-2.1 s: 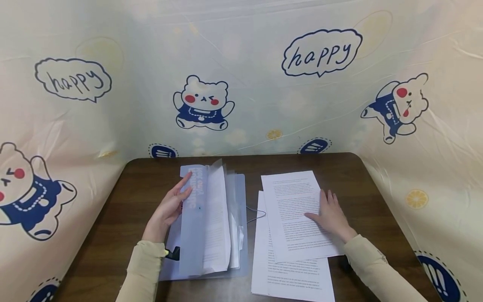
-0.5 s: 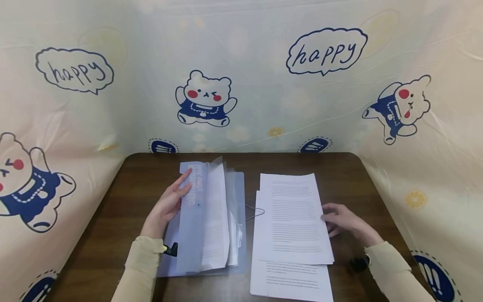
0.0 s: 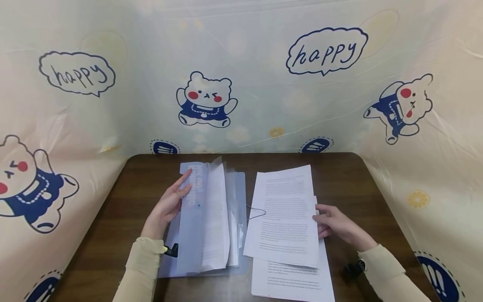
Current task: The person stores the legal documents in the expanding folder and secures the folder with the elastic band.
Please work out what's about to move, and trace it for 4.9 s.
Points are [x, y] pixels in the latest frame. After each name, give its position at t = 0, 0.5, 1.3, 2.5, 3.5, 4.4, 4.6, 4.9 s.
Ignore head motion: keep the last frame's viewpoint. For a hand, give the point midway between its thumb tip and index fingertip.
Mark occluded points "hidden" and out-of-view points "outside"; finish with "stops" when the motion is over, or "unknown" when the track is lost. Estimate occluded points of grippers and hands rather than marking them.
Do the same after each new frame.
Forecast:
stack of printed documents: [285, 215] [293, 211] [300, 202] [276, 217] [262, 214] [245, 217] [243, 218] [240, 218]
right hand: [304, 213] [312, 208] [324, 199] [297, 208] [280, 204] [261, 209] [255, 210] [248, 212]

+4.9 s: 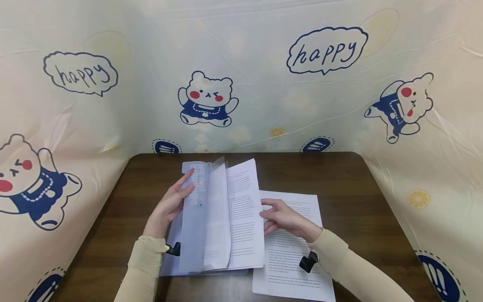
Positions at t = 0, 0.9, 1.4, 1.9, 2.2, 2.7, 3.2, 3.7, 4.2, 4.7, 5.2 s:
stack of printed documents: [241, 216] [235, 217] stops
stack of printed documents: [292, 244] [292, 244] [292, 244] [292, 244] [292, 244] [292, 244] [292, 244] [290, 240] [304, 230] [328, 223] [331, 222]
right hand: [249, 210] [233, 213] [227, 215] [222, 217] [225, 219] [251, 217] [278, 210] [284, 220] [306, 208] [336, 203] [346, 213]

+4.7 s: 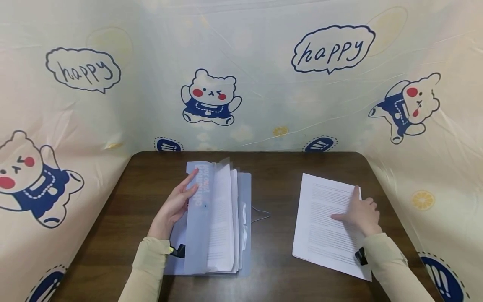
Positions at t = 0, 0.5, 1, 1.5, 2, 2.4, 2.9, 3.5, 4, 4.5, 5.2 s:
stack of printed documents: [331, 223] [334, 222] [332, 224] [323, 225] [319, 220] [317, 217] [295, 219] [274, 220] [261, 223] [258, 220] [249, 222]
right hand: [339, 203] [348, 213] [351, 213] [351, 216] [348, 207] [343, 200] [319, 199] [295, 199] [277, 202] [273, 201] [246, 208]

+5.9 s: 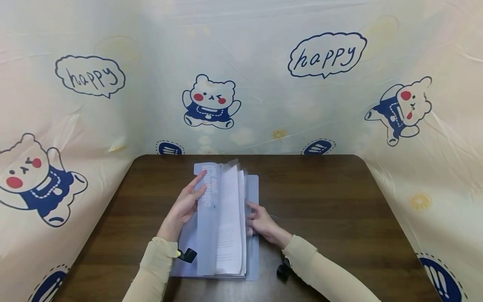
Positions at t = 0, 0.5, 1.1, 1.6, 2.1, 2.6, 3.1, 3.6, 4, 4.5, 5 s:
left hand: [198, 178] [204, 180] [210, 181] [214, 183] [234, 191] [245, 200] [241, 215] [228, 221] unknown
right hand: [239, 213] [242, 216] [247, 219] [256, 218] [268, 214] [269, 216] [268, 216] [263, 215] [257, 214] [254, 212] [243, 212]

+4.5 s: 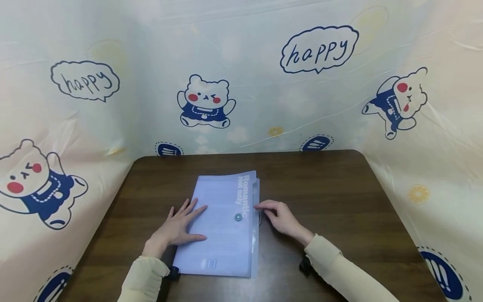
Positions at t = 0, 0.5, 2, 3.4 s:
right hand: [252, 210] [241, 210] [233, 215] unknown

